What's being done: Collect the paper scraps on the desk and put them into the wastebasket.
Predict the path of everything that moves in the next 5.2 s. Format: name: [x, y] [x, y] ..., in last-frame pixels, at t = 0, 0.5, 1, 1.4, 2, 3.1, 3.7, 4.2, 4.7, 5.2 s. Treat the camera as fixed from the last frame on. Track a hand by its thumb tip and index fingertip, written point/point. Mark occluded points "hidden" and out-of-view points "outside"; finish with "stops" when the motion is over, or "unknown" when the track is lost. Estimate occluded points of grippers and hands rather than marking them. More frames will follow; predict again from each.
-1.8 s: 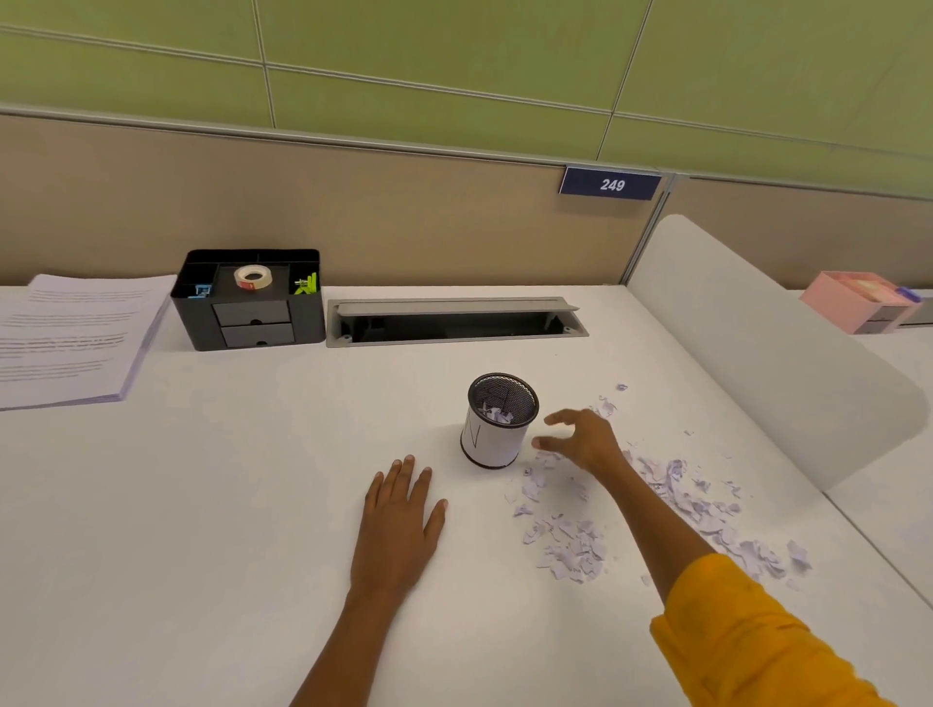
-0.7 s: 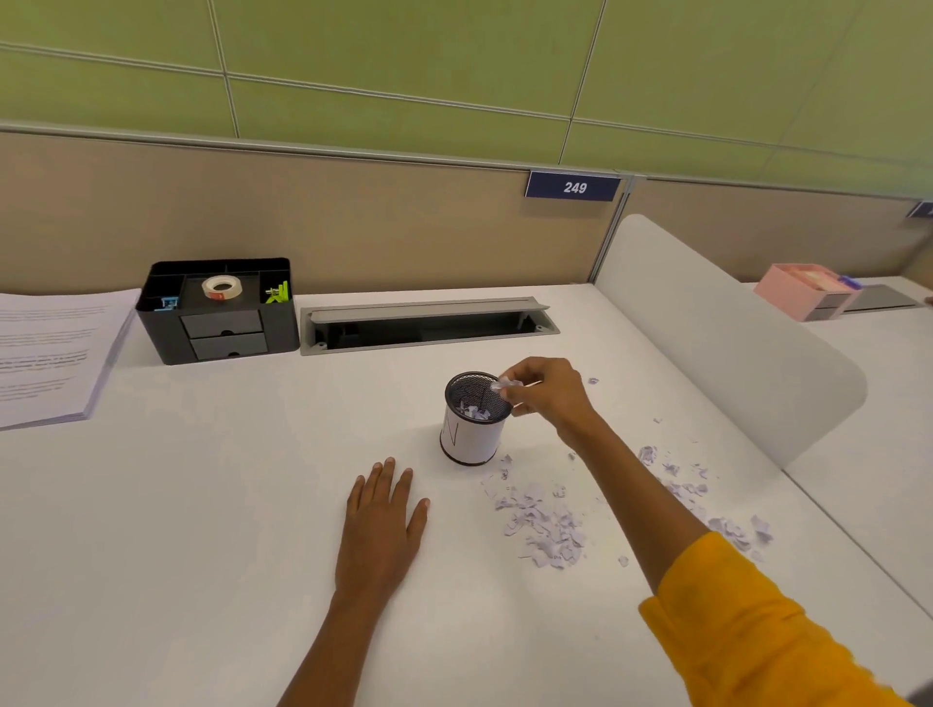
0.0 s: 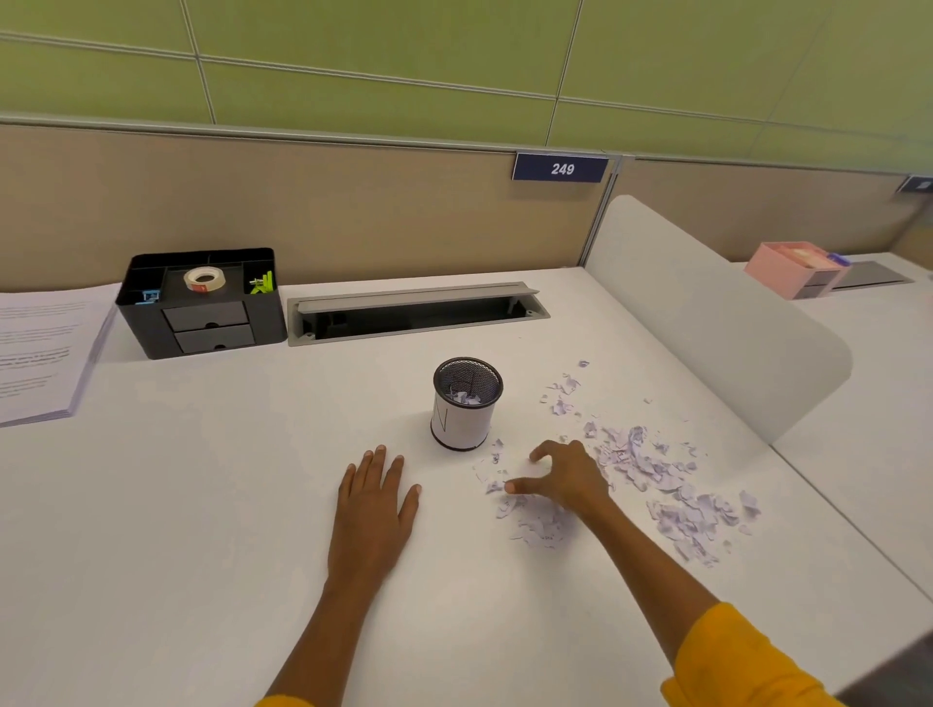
bunch of paper scraps: [518, 500] [523, 486] [511, 380] [489, 371] hidden hidden hidden hidden hidden hidden
bunch of paper scraps: [542, 526] [542, 526] [542, 526] [542, 526] [542, 526] [502, 385] hidden hidden hidden hidden
bunch of paper scraps: hidden hidden hidden hidden hidden [498, 480] [498, 480] [511, 481] [524, 482] [491, 386]
right hand: [502, 490]/[530, 465] [528, 494]/[525, 485] [508, 382]/[509, 376] [498, 378]/[492, 364] [525, 524]/[547, 490] [502, 396]/[508, 387] [518, 387]/[511, 379] [503, 490]/[469, 466] [533, 485]/[517, 483] [492, 392]/[487, 378]

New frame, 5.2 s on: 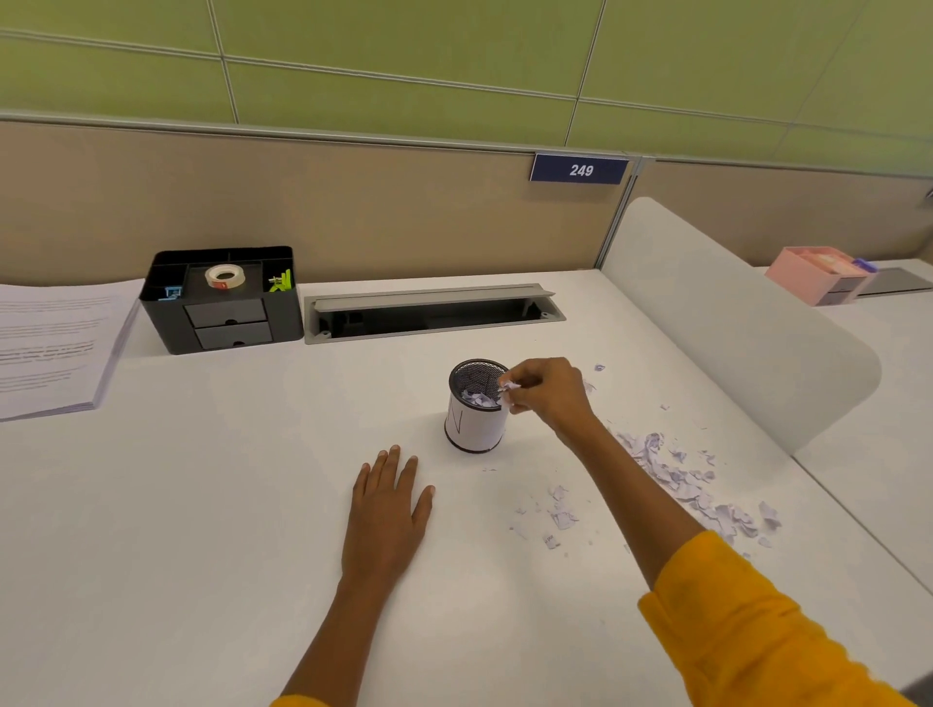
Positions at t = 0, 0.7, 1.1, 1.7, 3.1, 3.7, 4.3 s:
bunch of paper scraps: [560, 513] [560, 513] [545, 502] [523, 486] [525, 495] [506, 387] hidden
right hand: [507, 395]/[503, 381] [573, 458]/[558, 450] [557, 516]/[546, 494] [519, 513]/[525, 479] [530, 494]/[518, 493] [508, 386]/[510, 383] [518, 437]/[501, 431]

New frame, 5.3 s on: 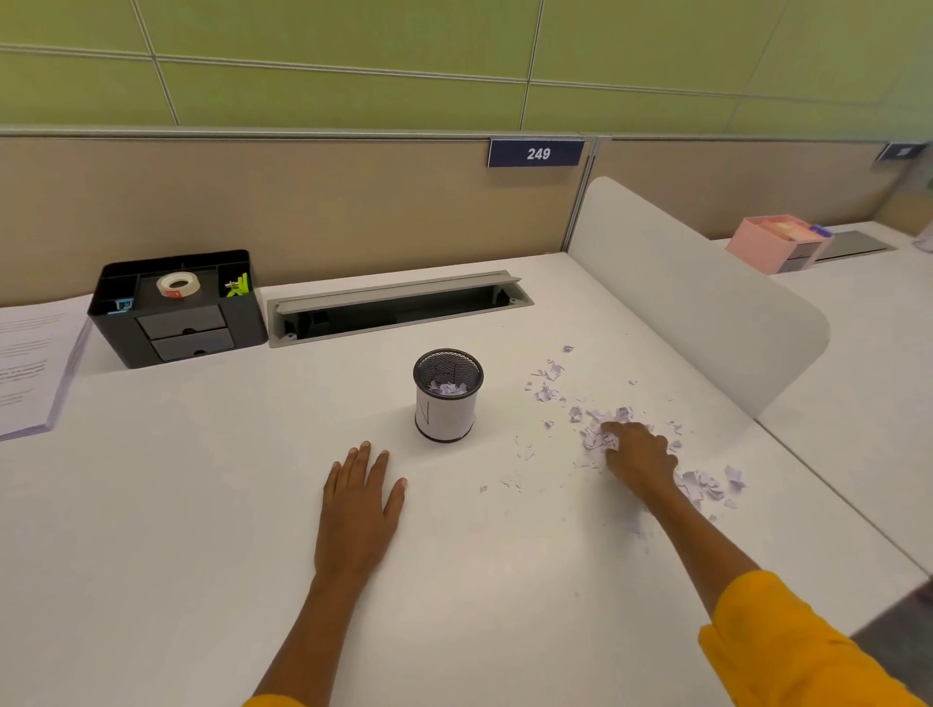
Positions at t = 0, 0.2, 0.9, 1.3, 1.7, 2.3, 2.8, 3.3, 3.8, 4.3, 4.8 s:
bunch of paper scraps: [602, 433] [591, 438] [487, 357] hidden hidden hidden hidden hidden hidden hidden hidden
bunch of paper scraps: hidden hidden [557, 448] [557, 448] [557, 448] [556, 450] [513, 375] [467, 362] hidden hidden hidden
bunch of paper scraps: [682, 497] [682, 497] [682, 497] [682, 497] [682, 497] [682, 497] [682, 497] [682, 497] [682, 497] [682, 497] [613, 480]
right hand: [618, 454]/[605, 430] [605, 457]/[586, 445] [490, 360]/[490, 350] [464, 355]/[462, 347] [543, 438]/[552, 409] [556, 461]/[556, 450] [516, 377]/[519, 366] [464, 355]/[469, 342] [565, 439]/[564, 427] [642, 488]/[674, 470] [610, 488]/[610, 476]

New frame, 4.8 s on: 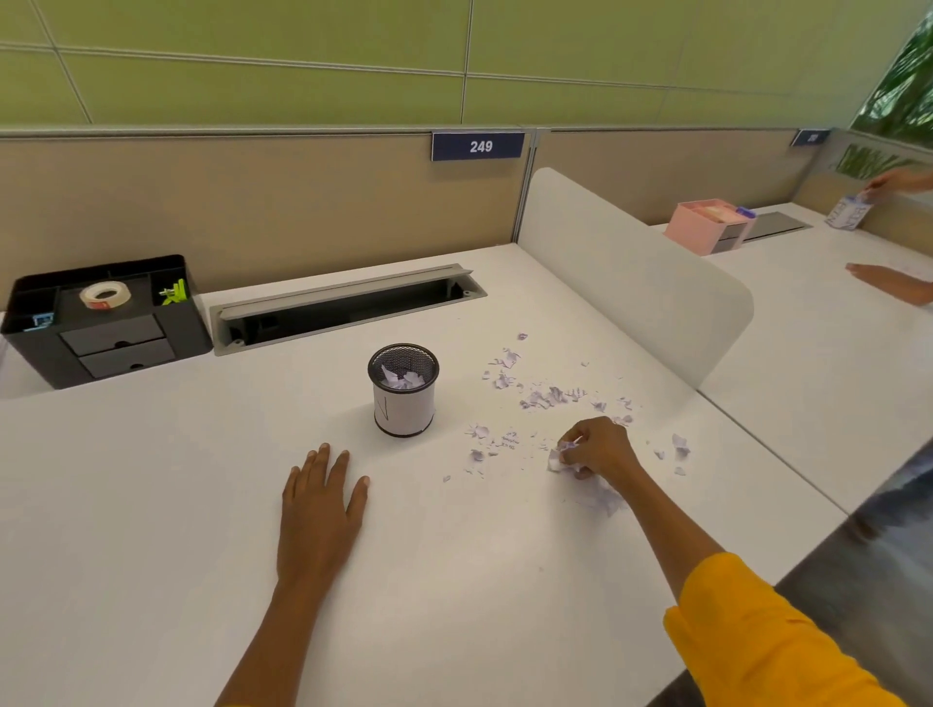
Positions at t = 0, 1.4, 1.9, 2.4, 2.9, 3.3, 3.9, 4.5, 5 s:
bunch of paper scraps: hidden hidden [583, 495] [543, 472] [462, 380] [411, 368] hidden hidden hidden
bunch of paper scraps: hidden hidden hidden hidden hidden hidden [517, 444] [501, 453] [456, 386]
right hand: [568, 465]/[567, 454] [459, 352]/[459, 340] [585, 509]/[611, 473] [549, 495]/[550, 475] [460, 390]/[464, 382] [405, 360]/[410, 349] [513, 412]/[513, 401] [515, 467]/[510, 456] [466, 395]/[467, 390]

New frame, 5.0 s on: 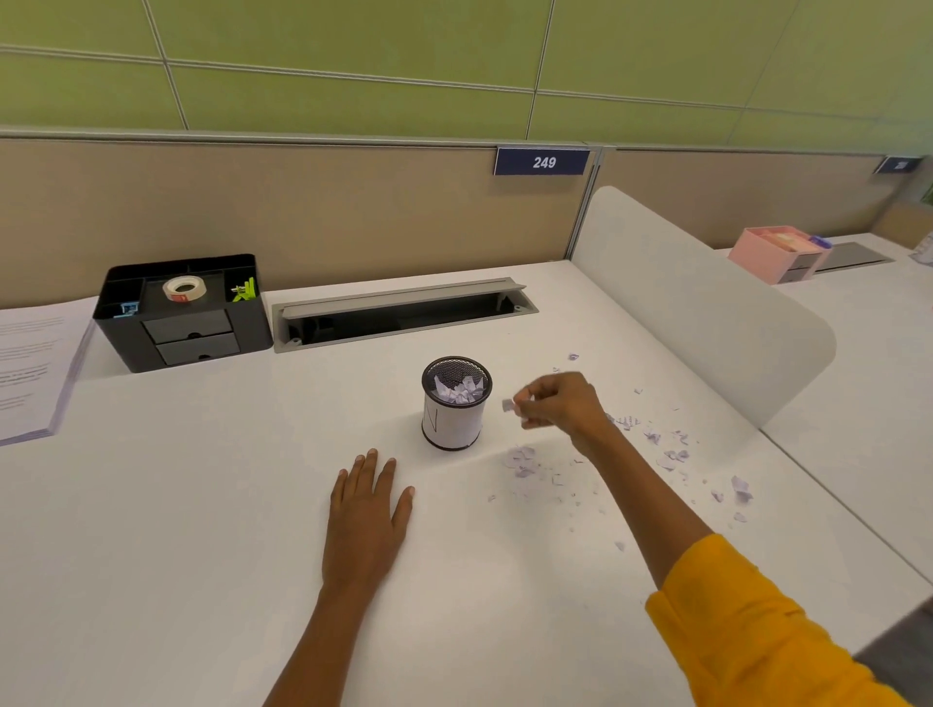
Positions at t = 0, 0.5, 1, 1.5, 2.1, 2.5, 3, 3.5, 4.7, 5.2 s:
small white mesh wastebasket with black rim: [455, 402] [455, 402] [455, 402] [455, 402] [455, 402] [456, 399] [457, 399] [507, 428] [539, 436] [538, 435]
bunch of paper scraps: [512, 405] [473, 376] hidden hidden hidden hidden hidden hidden hidden hidden
bunch of paper scraps: [523, 462] [523, 462] [523, 462] [519, 474] [473, 374] hidden hidden hidden hidden hidden
bunch of paper scraps: [599, 421] [599, 421] [599, 421] [599, 421] [599, 421] [599, 421] [589, 424] [581, 385] hidden hidden
bunch of paper scraps: hidden hidden hidden hidden hidden hidden hidden hidden [635, 472] [621, 436]
left hand: [405, 490]/[386, 477] [402, 481]/[387, 481] [403, 480]/[386, 481] [405, 491]/[387, 474] [417, 460]/[385, 435] [479, 420]/[423, 357] [484, 407]/[432, 357] [543, 447]/[487, 382] [573, 454]/[516, 390] [572, 455]/[514, 390]
right hand: [519, 415]/[521, 410] [470, 364]/[475, 357] [498, 481]/[505, 440] [532, 485]/[524, 480] [467, 380]/[468, 366] [545, 377]/[548, 368] [584, 442]/[582, 432] [558, 387]/[559, 380] [685, 474]/[717, 458] [624, 489]/[605, 454]

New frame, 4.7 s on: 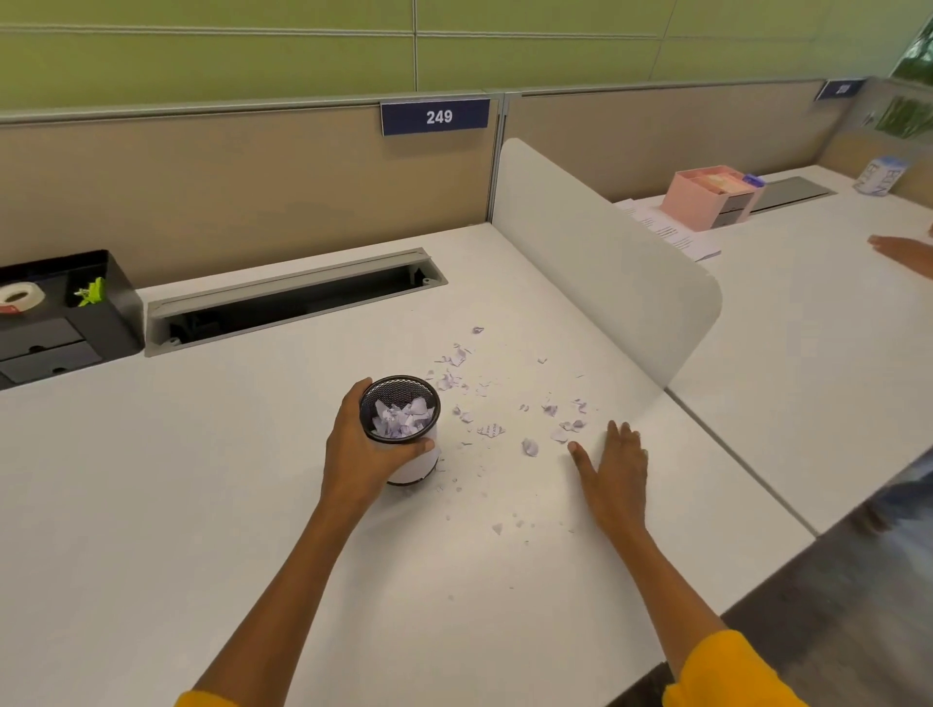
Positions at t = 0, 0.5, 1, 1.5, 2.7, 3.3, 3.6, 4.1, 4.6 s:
small white mesh wastebasket with black rim: [402, 427] [399, 427] [407, 421] [407, 414] [362, 423] [398, 436] [369, 440] [333, 469] [311, 473]
bunch of paper scraps: [529, 448] [503, 415] [468, 371] hidden hidden hidden hidden hidden hidden
bunch of paper scraps: hidden hidden hidden hidden [471, 420] [403, 393] hidden hidden hidden
left hand: [432, 444]/[374, 381] [428, 446]/[370, 381] [437, 439]/[377, 375] [437, 424]/[379, 370] [393, 439]/[328, 380] [429, 448]/[362, 390] [400, 458]/[329, 396] [369, 482]/[294, 426] [346, 486]/[265, 431]
right hand: [574, 447]/[612, 425] [510, 469]/[494, 433] [464, 381]/[461, 367] [398, 371]/[391, 351] [477, 410]/[463, 407] [402, 402]/[392, 382] [448, 405]/[443, 390] [447, 560]/[431, 561] [389, 483]/[371, 498]

